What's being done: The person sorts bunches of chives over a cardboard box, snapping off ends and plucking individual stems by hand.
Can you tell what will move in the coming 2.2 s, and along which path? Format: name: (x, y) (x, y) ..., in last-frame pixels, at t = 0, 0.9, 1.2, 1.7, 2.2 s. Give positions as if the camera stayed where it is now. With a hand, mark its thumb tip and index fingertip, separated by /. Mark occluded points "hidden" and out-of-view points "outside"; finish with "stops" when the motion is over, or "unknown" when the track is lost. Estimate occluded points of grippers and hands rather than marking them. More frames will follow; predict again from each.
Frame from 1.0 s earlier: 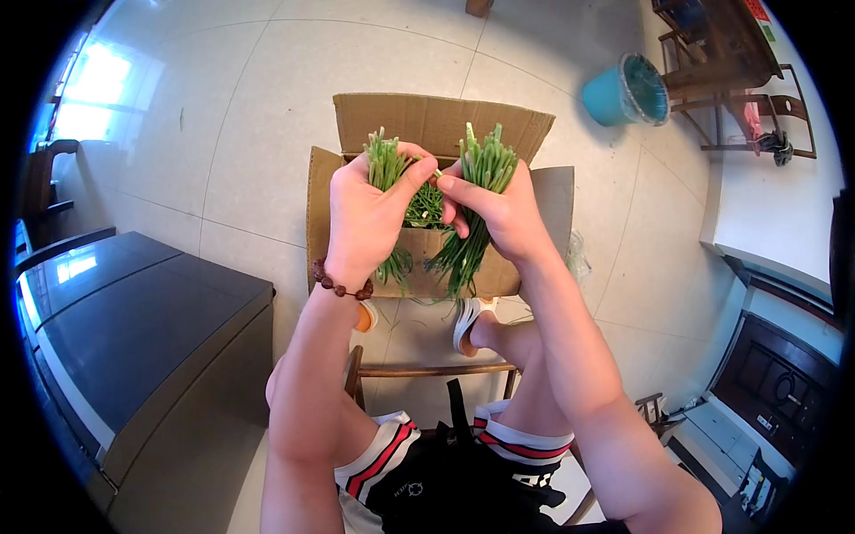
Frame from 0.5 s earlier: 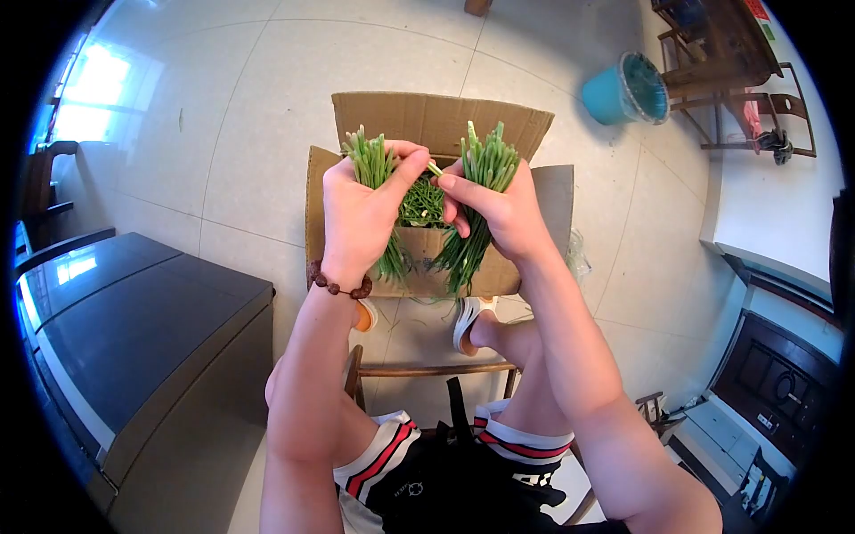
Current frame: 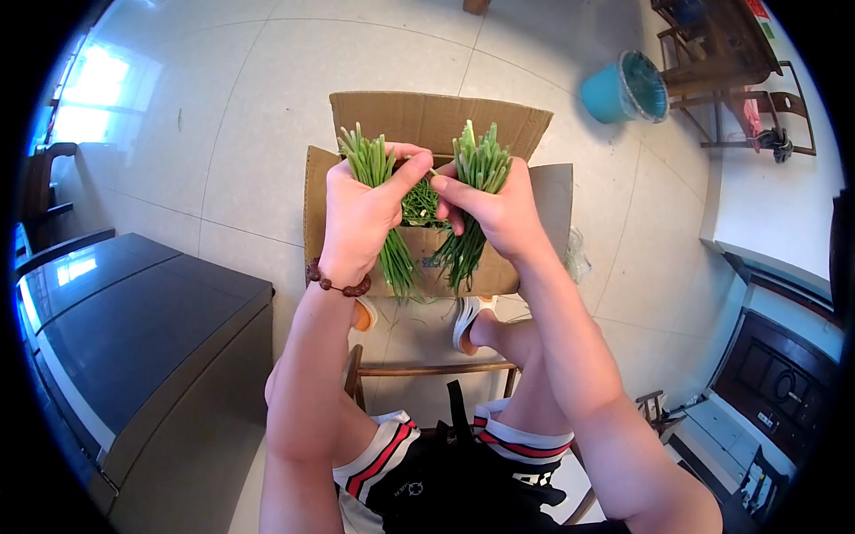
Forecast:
bunch of green chives: (382, 207) (346, 189) (320, 199) (358, 203) (319, 197)
bunch of green chives: (473, 203) (470, 197) (472, 198) (461, 207) (506, 197)
left hand: (419, 152)/(422, 156) (300, 125)/(325, 148) (321, 123)/(328, 140) (349, 121)/(361, 131) (309, 130)/(319, 156)
right hand: (439, 179)/(437, 186) (432, 183)/(439, 190) (436, 184)/(446, 191) (419, 204)/(429, 212) (476, 170)/(478, 176)

